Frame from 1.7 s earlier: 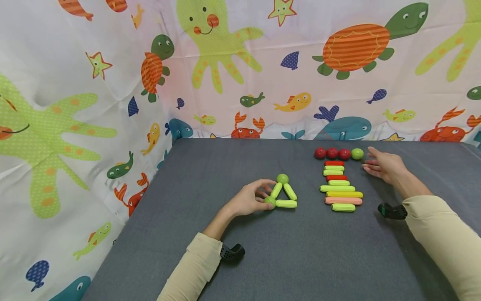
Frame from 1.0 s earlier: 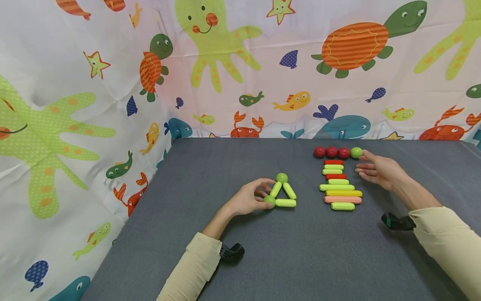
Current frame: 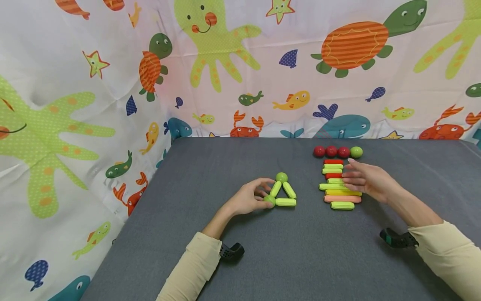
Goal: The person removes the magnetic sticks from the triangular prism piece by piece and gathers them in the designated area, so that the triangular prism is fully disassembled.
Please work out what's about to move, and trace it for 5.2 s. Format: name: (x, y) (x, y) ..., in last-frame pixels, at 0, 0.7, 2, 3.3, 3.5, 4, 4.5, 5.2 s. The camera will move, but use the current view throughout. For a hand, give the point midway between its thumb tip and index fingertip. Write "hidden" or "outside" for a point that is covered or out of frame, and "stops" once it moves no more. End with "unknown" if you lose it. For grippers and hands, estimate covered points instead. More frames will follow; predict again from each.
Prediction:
short lime green magnetic stick: (286, 202) (286, 202) (286, 202) (287, 202) (287, 203) (289, 203) (290, 203) (311, 198)
right hand: (346, 163) (325, 174) (290, 192) (289, 196) (289, 196) (291, 195) (294, 197) (312, 189)

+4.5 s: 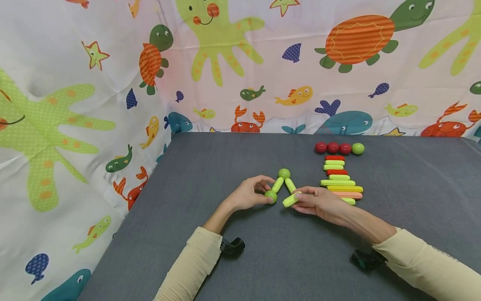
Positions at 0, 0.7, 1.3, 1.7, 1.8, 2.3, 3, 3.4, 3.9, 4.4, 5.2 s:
short lime green magnetic stick: (292, 200) (313, 195) (334, 195) (342, 199) (343, 199) (347, 205) (346, 208) (347, 208) (348, 208) (344, 209) (344, 209)
right hand: (295, 193) (314, 186) (337, 187) (348, 191) (350, 192) (351, 198) (349, 202) (352, 204) (354, 205) (355, 204) (357, 199)

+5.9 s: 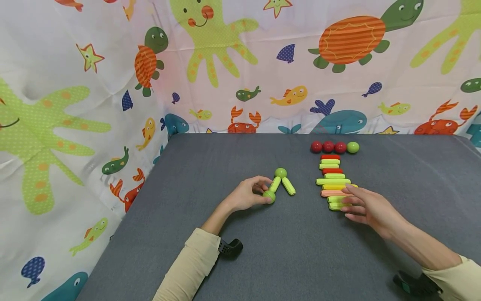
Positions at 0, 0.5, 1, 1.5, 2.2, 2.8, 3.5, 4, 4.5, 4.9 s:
right hand: (343, 187) (332, 178) (320, 173) (307, 169) (295, 171) (293, 171) (287, 180) stops

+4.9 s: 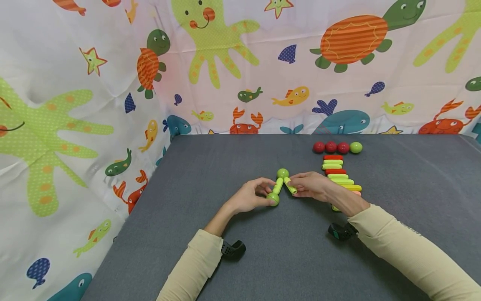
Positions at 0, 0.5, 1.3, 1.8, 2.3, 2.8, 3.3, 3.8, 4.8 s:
short lime green magnetic stick: (290, 186) (291, 186) (296, 185) (300, 186) (306, 183) (317, 182) (330, 186) (339, 189) (354, 202)
right hand: (289, 181) (289, 180) (296, 181) (300, 180) (306, 178) (317, 176) (331, 177) (341, 180) (355, 194)

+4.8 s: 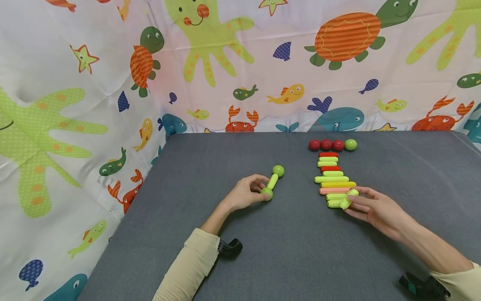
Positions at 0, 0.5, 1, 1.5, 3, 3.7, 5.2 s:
short lime green magnetic stick: (349, 199) (348, 207) (347, 210) (347, 211) (342, 211) stops
right hand: (350, 190) (351, 199) (352, 204) (351, 206) (353, 208) (358, 205) (339, 164)

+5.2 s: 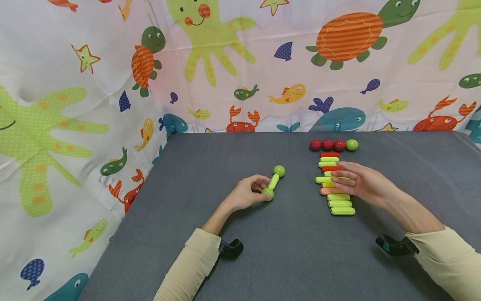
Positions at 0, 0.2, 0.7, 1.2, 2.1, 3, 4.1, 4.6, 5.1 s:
right hand: (340, 164) (334, 161) (323, 155) (311, 149) (294, 154) (281, 165) (280, 165) (282, 163) (286, 159)

